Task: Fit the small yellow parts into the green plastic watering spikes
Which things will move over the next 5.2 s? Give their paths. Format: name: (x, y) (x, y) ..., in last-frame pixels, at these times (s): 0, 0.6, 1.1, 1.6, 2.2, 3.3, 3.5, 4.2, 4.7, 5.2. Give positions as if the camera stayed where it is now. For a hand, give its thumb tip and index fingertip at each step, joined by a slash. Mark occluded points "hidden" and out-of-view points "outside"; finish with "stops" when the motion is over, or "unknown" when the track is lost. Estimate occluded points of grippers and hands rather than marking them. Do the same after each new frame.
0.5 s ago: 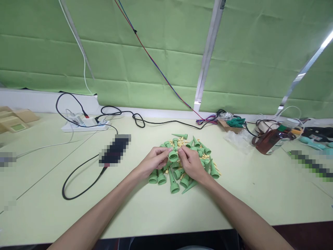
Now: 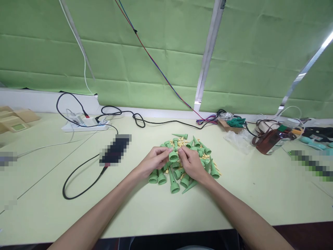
left hand: (174, 149)/(166, 159) (174, 149)/(169, 159) (175, 152)/(169, 159) (176, 154)/(169, 159) (176, 158)/(173, 159) (174, 148)/(169, 160) (175, 150)/(166, 160) (176, 155)/(163, 159) (176, 156)/(163, 158) (173, 158)/(178, 151)

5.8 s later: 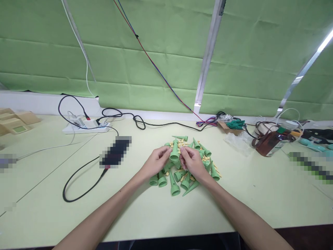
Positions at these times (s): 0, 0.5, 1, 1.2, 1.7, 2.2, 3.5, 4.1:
left hand: (173, 151)/(170, 157) (176, 154)/(171, 159) (176, 159)/(176, 160) (175, 157)/(176, 152) (175, 150)/(169, 164) (178, 158)/(168, 162) (172, 148)/(168, 162) (174, 150)/(169, 160)

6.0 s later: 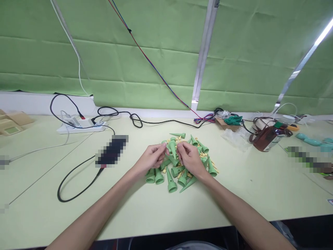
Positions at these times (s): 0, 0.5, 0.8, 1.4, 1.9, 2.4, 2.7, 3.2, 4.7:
green plastic watering spike: (173, 149) (173, 157) (174, 157) (175, 154) (174, 152) (171, 153) (172, 154) (172, 154) hidden
left hand: (167, 143)/(166, 155) (173, 152)/(165, 160) (176, 158)/(167, 162) (173, 159)/(174, 159) (171, 147)/(170, 159) (172, 153)/(168, 160) (175, 155)/(174, 160) (174, 156)/(173, 161) (172, 151)/(166, 161)
right hand: (178, 144)/(179, 154) (177, 146)/(180, 158) (177, 145)/(183, 159) (177, 145)/(185, 158) (177, 145)/(181, 156) (175, 148)/(181, 159) (174, 149)/(180, 159) (174, 149)/(180, 159) (165, 160)/(177, 166)

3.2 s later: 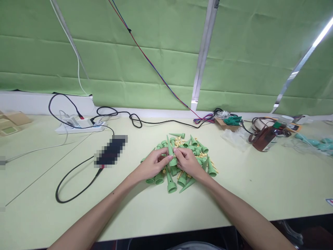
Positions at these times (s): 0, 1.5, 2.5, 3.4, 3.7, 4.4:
left hand: (174, 156)/(173, 161) (172, 151)/(166, 161) (163, 153)/(159, 160) (168, 147)/(168, 151) (170, 150)/(170, 153) (168, 149)/(167, 157)
right hand: (174, 149)/(180, 160) (164, 160)/(176, 166) (165, 172)/(166, 174) (170, 151)/(171, 155) (173, 147)/(173, 152) (170, 152)/(171, 154)

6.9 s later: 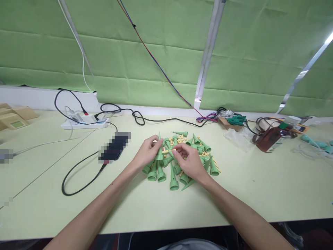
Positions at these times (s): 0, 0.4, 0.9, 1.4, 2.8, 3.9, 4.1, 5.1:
left hand: (165, 139)/(158, 147) (166, 140)/(159, 148) (169, 143)/(162, 148) (173, 150)/(171, 153) stops

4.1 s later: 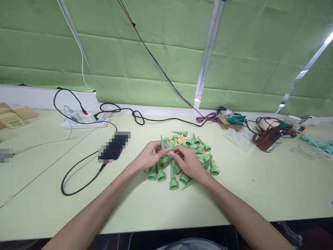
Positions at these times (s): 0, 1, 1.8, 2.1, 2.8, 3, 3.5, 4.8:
right hand: (172, 153)/(171, 157) (172, 153)/(170, 152) (171, 154)/(172, 159) (171, 153)/(178, 162) (171, 155)/(169, 156) (171, 155)/(170, 158) (171, 153)/(175, 162) (171, 154)/(171, 160)

